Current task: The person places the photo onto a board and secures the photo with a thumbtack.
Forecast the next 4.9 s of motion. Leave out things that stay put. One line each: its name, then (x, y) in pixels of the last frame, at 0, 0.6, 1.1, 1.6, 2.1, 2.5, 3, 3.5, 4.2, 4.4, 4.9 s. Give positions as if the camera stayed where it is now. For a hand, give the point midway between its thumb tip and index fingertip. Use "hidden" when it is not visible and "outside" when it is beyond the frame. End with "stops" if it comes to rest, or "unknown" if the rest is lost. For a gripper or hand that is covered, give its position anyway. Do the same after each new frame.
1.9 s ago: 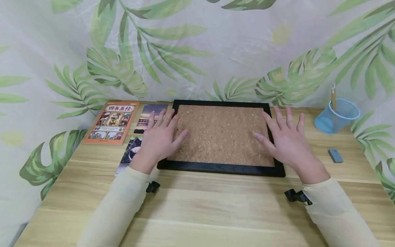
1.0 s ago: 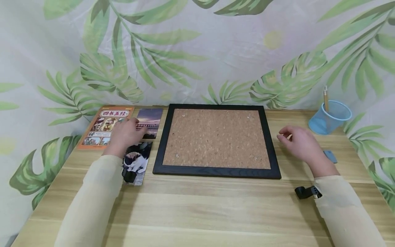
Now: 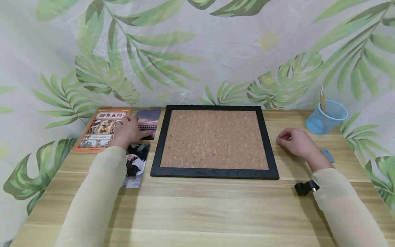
sunset pier photo: (147, 124) (147, 125) (142, 124) (148, 127) (172, 134) (182, 137) (191, 138) (194, 138) stops
small metal thumbtack: hidden hidden hidden hidden hidden hidden hidden (259, 131) (224, 126) (215, 126) (202, 123)
left hand: (138, 125) (136, 123) (129, 117) (134, 121) (156, 127) (167, 131) (176, 133) (180, 134) stops
right hand: (269, 139) (270, 141) (271, 141) (272, 141) (273, 142) (273, 142) (270, 136) (251, 134) (217, 128) (209, 127) (195, 124)

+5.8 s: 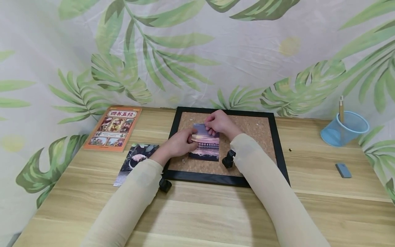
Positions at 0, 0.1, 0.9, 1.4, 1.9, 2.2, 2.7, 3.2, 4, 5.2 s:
sunset pier photo: (205, 142) (205, 142) (204, 142) (204, 143) (207, 142) (221, 141) stops
black and white cat photo: (135, 161) (135, 161) (135, 161) (135, 161) (135, 161) (135, 161) (135, 161) (135, 161) (143, 168) (173, 158)
left hand: (191, 137) (192, 137) (191, 137) (191, 137) (191, 136) (188, 134) (168, 137) (139, 148) (129, 156) (147, 142)
right hand: (198, 125) (198, 125) (199, 125) (199, 124) (208, 125) (213, 126) (236, 134) (269, 140) (282, 145) (281, 148)

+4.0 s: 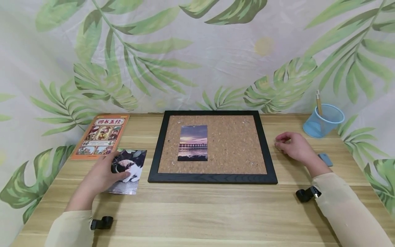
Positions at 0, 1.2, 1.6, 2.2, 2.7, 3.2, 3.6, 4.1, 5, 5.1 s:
black and white cat photo: (127, 172) (149, 158) (175, 154) (205, 147) (220, 144) (230, 141) (233, 144) stops
small metal thumbtack: hidden hidden hidden hidden hidden hidden (270, 140) (260, 136) (237, 127) (235, 126)
left hand: (118, 162) (135, 147) (158, 145) (187, 141) (203, 137) (213, 135) (216, 137) stops
right hand: (267, 141) (267, 143) (267, 144) (266, 144) (266, 143) (266, 144) (262, 142) (252, 138) (229, 129) (228, 128)

